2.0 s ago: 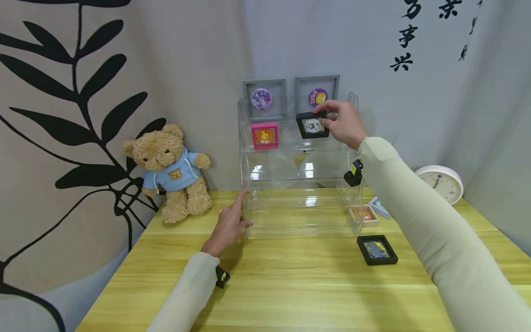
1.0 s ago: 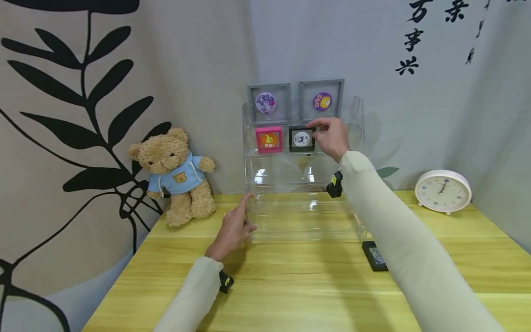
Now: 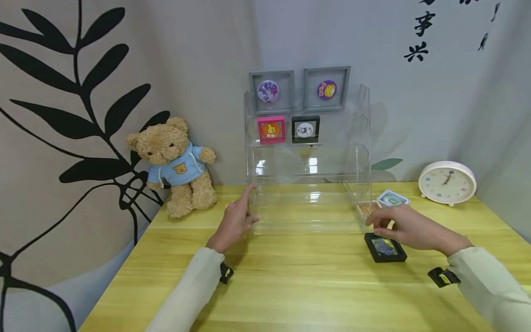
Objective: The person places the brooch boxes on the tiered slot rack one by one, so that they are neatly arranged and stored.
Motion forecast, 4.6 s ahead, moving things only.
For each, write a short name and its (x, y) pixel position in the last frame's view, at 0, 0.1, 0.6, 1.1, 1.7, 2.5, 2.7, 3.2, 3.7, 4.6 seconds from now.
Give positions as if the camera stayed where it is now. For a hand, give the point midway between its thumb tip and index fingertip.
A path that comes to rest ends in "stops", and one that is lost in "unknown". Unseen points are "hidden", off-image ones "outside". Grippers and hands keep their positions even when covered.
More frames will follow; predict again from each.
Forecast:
black brooch box with blue and yellow badge: (385, 247) (385, 247) (385, 247) (388, 248) (386, 239) (362, 189) (361, 171) (351, 126) (340, 115) (331, 124)
right hand: (365, 227) (370, 230) (381, 237) (381, 235) (382, 223) (364, 177) (363, 160) (352, 118) (337, 108) (331, 117)

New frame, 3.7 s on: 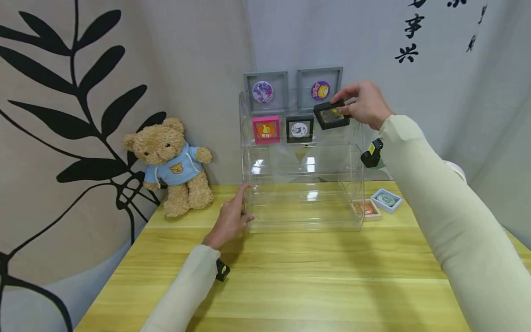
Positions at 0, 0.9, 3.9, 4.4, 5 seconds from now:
black brooch box with blue and yellow badge: (332, 115) (324, 124) stops
white brooch box with green badge: (386, 200) (386, 200) (393, 199) (396, 195) (382, 160)
right hand: (330, 108) (324, 117) (402, 201) (400, 190) (390, 154)

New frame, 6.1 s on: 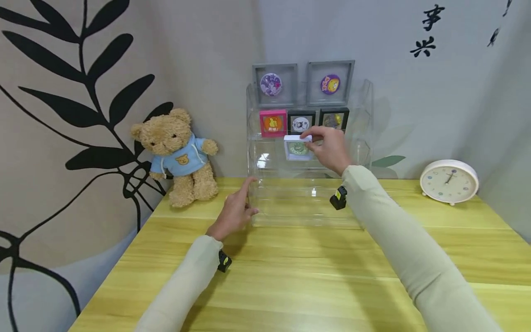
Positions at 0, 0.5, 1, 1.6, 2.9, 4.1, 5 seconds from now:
white brooch box with green badge: (298, 148) (288, 154) (276, 154) stops
cream brooch box with orange badge: (373, 208) (373, 208) (373, 208) (373, 208) (375, 210) (394, 177) hidden
right hand: (298, 141) (288, 146) (278, 149) (343, 169) (373, 203) (398, 171) unknown

